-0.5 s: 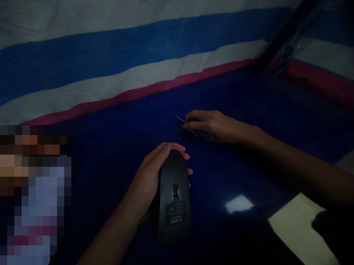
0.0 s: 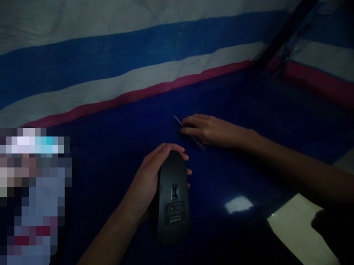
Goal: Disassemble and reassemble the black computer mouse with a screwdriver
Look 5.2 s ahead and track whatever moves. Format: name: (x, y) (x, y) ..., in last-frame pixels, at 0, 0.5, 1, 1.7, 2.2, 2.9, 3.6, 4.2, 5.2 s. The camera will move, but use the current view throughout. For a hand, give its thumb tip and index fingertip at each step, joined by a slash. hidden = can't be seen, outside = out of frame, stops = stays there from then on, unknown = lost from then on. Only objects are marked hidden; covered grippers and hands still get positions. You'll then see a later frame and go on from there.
black mouse base: (173, 197) (173, 194) (171, 198) (174, 152) (184, 143) (179, 150) (180, 152) stops
glossy black mouse top shell: hidden hidden hidden (201, 146) (217, 131) (169, 134) (170, 138) stops
left hand: (173, 142)/(183, 150) (166, 139)/(174, 138) (164, 135)/(179, 138) (167, 142)/(168, 132) (164, 139)/(171, 137) (192, 153)/(178, 130) (187, 155)/(176, 129) (186, 151)/(177, 130) (178, 154)/(175, 133)
right hand: (194, 133)/(181, 133) (189, 173)/(171, 152) (186, 198)/(165, 164) (183, 171)/(179, 132) (193, 160)/(184, 114) (188, 168)/(170, 122) (185, 162)/(170, 123) (186, 159)/(172, 125) (185, 160)/(172, 126)

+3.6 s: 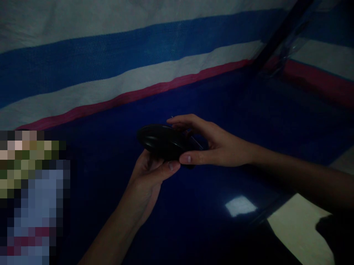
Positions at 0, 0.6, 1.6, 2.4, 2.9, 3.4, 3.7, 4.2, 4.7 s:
black mouse base: (177, 154) (178, 154) (178, 154) (189, 193) (197, 181) (203, 184) (199, 185) (194, 180) (192, 184)
glossy black mouse top shell: (165, 141) (166, 140) (165, 141) (169, 152) (194, 109) (201, 116) stops
orange and green circuit board: hidden hidden hidden (197, 184) (197, 184) (197, 184) (202, 178) (191, 171) (183, 165)
left hand: (183, 157)/(172, 131) (182, 153)/(173, 132) (174, 155)/(171, 135) (160, 141)/(153, 135) (202, 187)/(202, 175) (199, 180)/(204, 176) (192, 177)/(198, 177) (196, 175)/(195, 158) (183, 163)/(183, 161)
right hand: (181, 164)/(166, 124) (182, 161)/(168, 126) (181, 162)/(168, 127) (170, 168)/(161, 140) (192, 116)/(194, 100) (195, 156)/(189, 153) (209, 181)/(204, 174) (203, 172)/(200, 166) (195, 166)/(185, 152)

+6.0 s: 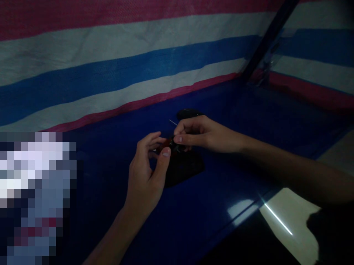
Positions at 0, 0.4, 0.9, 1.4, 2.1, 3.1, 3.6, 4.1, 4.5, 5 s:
orange and green circuit board: (167, 145) (175, 149) (171, 158) (168, 161) (167, 144) (168, 150) stops
left hand: (167, 149)/(162, 136) (176, 154)/(171, 139) (162, 149)/(167, 146) (159, 145)/(165, 144) (165, 146)/(168, 138) (163, 143)/(166, 150) stops
right hand: (173, 143)/(175, 145) (170, 136)/(180, 140) (174, 158)/(167, 155) (179, 167)/(168, 156) (177, 148)/(169, 134) (178, 158)/(164, 147) stops

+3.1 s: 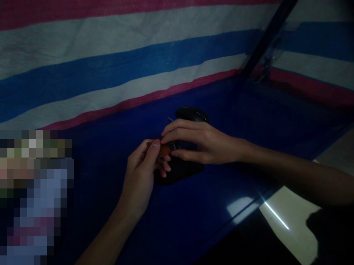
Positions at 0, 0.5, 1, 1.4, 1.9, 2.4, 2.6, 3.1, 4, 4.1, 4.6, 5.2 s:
orange and green circuit board: (165, 149) (165, 150) (165, 150) (165, 150) (165, 150) (165, 150) (165, 150) (164, 149) (170, 146) (168, 142) (160, 144) (163, 148)
left hand: (161, 141)/(164, 149) (162, 141)/(165, 150) (162, 142)/(165, 151) (163, 141)/(166, 151) (163, 142)/(165, 150) (163, 141)/(166, 151) (163, 142)/(166, 151) (160, 140)/(163, 150) (165, 143)/(171, 154) (161, 141)/(168, 154) (144, 133)/(159, 140) (156, 139)/(163, 148)
right hand: (176, 156)/(162, 146) (175, 157)/(162, 146) (176, 158)/(163, 146) (176, 158)/(162, 147) (175, 158)/(162, 148) (176, 157)/(163, 148) (176, 157)/(163, 149) (175, 159)/(160, 145) (173, 144)/(163, 133) (172, 150)/(162, 133) (173, 154)/(163, 140) (174, 160)/(158, 137)

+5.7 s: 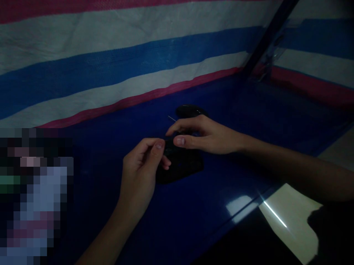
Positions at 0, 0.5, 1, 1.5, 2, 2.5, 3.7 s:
orange and green circuit board: (170, 146) (173, 141) (171, 147) (171, 148) (179, 156) (187, 145) (189, 162)
left hand: (164, 140)/(167, 147) (167, 139)/(170, 138) (164, 139)/(167, 135) (158, 138)/(159, 135) (157, 154)/(156, 139) (175, 158)/(181, 154) (165, 152)/(168, 144)
right hand: (173, 146)/(168, 140) (177, 150)/(163, 131) (174, 162)/(156, 137) (175, 157)/(166, 141) (181, 164)/(171, 156) (189, 149)/(181, 143) (201, 162)/(194, 156)

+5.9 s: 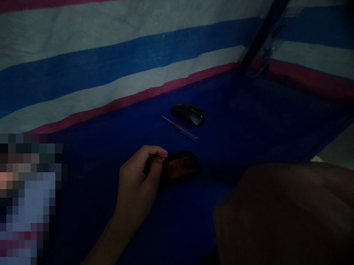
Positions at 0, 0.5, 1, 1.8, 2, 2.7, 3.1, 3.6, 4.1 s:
black mouse base: (177, 170) (177, 170) (177, 170) (177, 170) (175, 172) (166, 179) (166, 173) (165, 167) (166, 166)
glossy black mouse top shell: (188, 114) (188, 114) (188, 114) (174, 147) (164, 172) (165, 166) (163, 157) (162, 153) (161, 153)
left hand: (160, 155)/(166, 157) (161, 155)/(166, 155) (159, 155)/(166, 156) (135, 150)/(134, 141) (127, 148)/(123, 138) (144, 138)/(159, 143) (143, 140)/(152, 140) (128, 137)/(147, 141) (139, 138)/(145, 141)

